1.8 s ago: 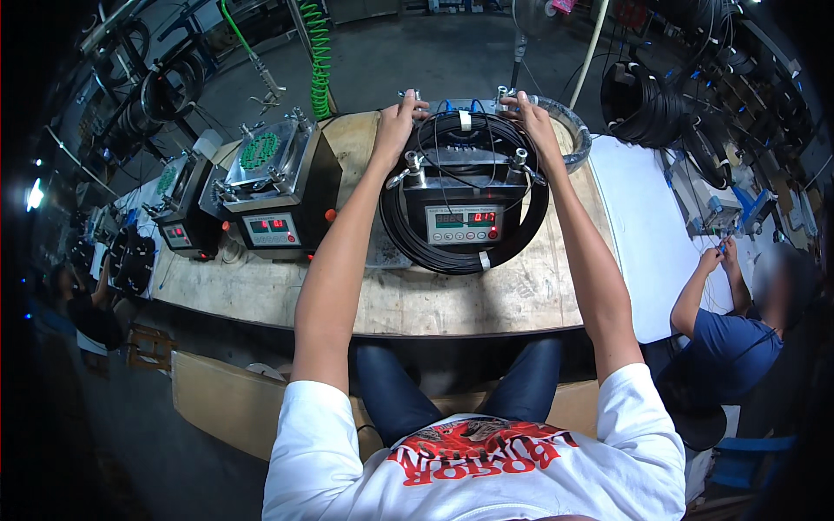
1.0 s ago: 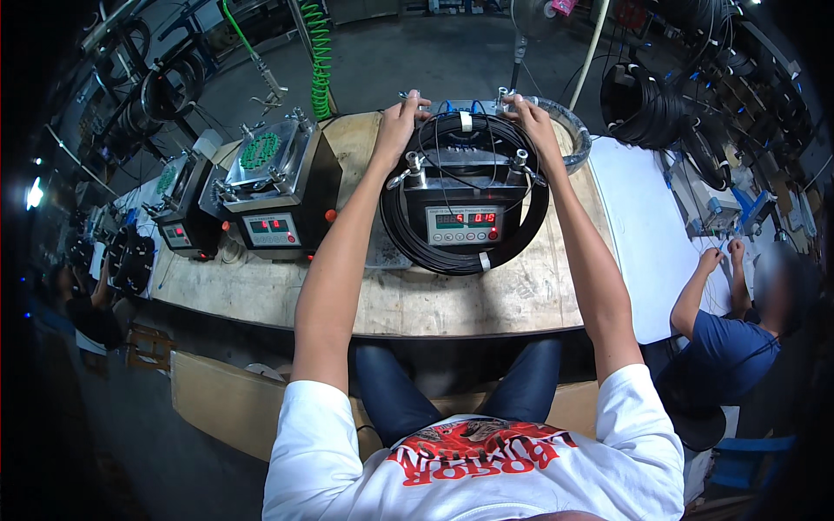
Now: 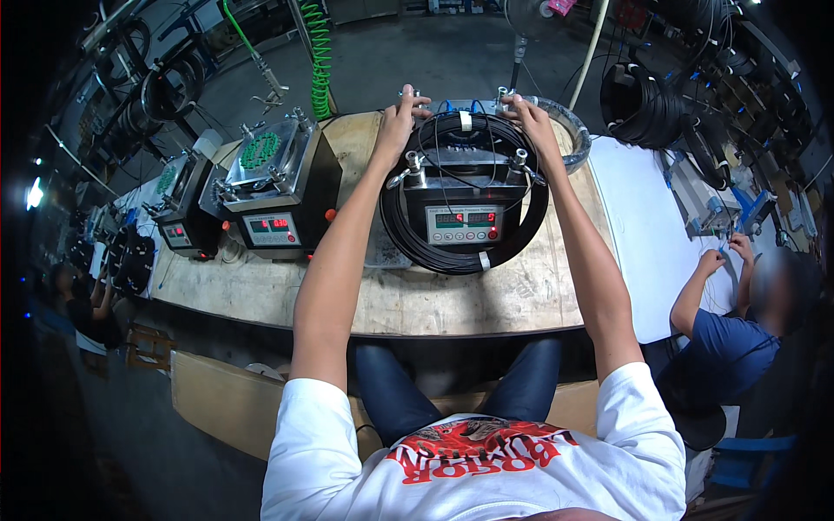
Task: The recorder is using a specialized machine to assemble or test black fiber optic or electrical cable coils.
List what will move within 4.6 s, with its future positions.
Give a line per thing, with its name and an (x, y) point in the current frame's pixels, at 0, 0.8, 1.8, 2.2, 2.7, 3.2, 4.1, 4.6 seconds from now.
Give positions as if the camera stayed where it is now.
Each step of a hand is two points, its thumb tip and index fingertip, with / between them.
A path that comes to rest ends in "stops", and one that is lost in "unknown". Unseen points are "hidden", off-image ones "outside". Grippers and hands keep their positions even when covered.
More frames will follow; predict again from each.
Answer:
left hand: (407, 86)/(429, 105) (406, 85)/(427, 106) (408, 89)/(423, 105) (410, 89)/(424, 105) (409, 88)/(424, 104) (409, 88)/(426, 104) (418, 91)/(426, 106) (431, 100)/(430, 103)

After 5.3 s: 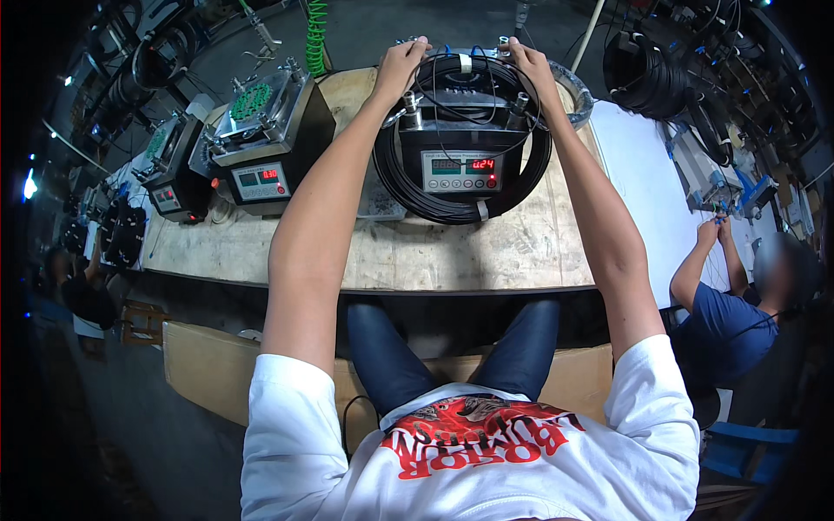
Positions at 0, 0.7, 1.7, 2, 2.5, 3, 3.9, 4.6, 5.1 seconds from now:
left hand: (427, 38)/(428, 50) (426, 47)/(430, 50) (425, 53)/(432, 53) (427, 54)/(433, 51) (427, 56)/(431, 53) (425, 58)/(431, 55) (408, 39)/(416, 55) (414, 42)/(420, 54) (417, 49)/(420, 53)

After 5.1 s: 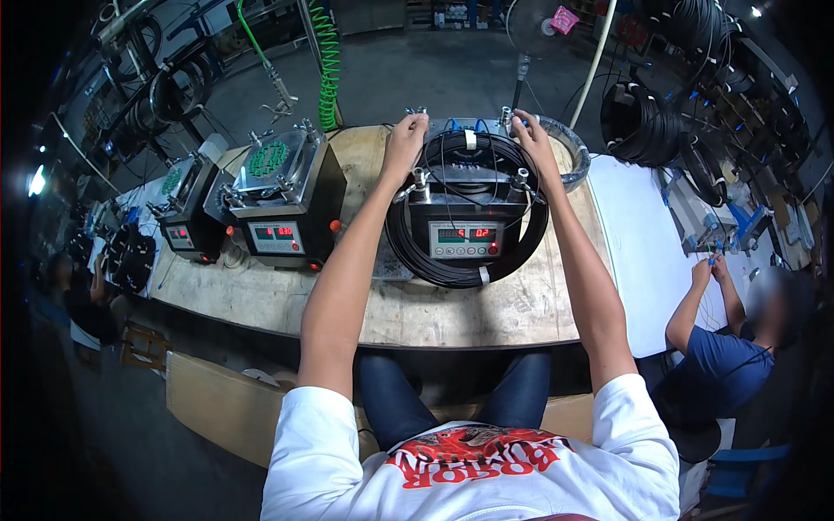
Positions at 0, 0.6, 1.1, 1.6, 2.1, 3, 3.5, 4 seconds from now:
right hand: (515, 117)/(514, 114) (518, 117)/(517, 113) (524, 114)/(516, 111) (523, 115)/(518, 113) (533, 122)/(525, 123) (523, 114)/(519, 109) (507, 103)/(517, 99) (497, 110)/(485, 103)

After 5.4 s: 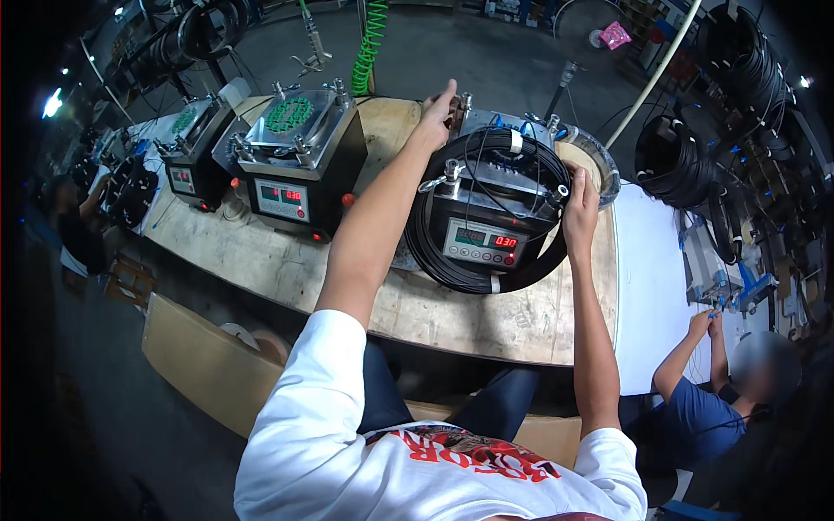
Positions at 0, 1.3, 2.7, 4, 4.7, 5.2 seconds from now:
left hand: (451, 85)/(453, 96) (436, 171)/(434, 154) (439, 181)/(432, 176) (474, 206)/(445, 138) (475, 203)/(444, 140) (473, 209)/(439, 141)
right hand: (583, 169)/(565, 163) (588, 170)/(570, 164) (576, 212)/(572, 212) (560, 211)/(576, 209) (537, 212)/(581, 183) (564, 141)/(570, 120)

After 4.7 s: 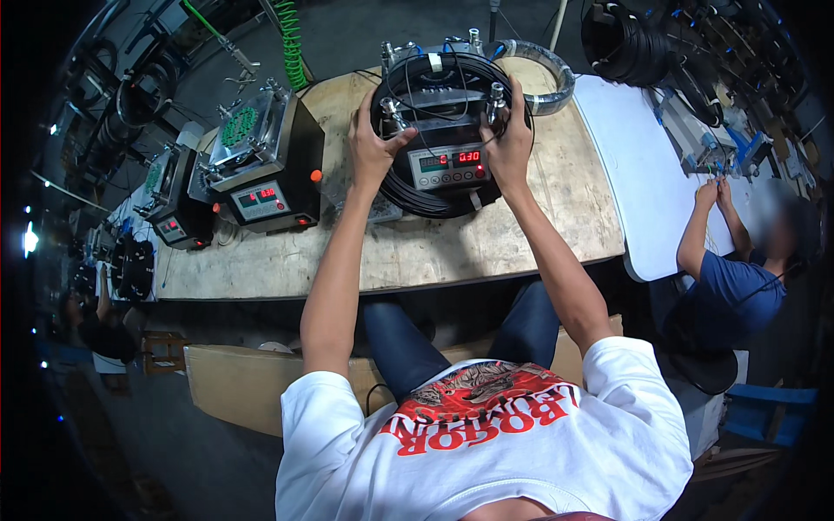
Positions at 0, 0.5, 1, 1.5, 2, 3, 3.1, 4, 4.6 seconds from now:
left hand: (422, 131)/(375, 89) (421, 136)/(370, 92) (423, 137)/(372, 93) (422, 136)/(371, 93) (425, 136)/(374, 92) (422, 137)/(373, 94) (425, 138)/(375, 93) (378, 65)/(379, 63) (417, 62)/(412, 54)
right hand: (486, 120)/(515, 78) (484, 47)/(482, 27) (447, 60)/(451, 51) (449, 55)/(450, 51) (456, 52)/(450, 43) (454, 56)/(452, 48) (455, 56)/(453, 48) (457, 40)/(469, 35) (448, 37)/(461, 32)

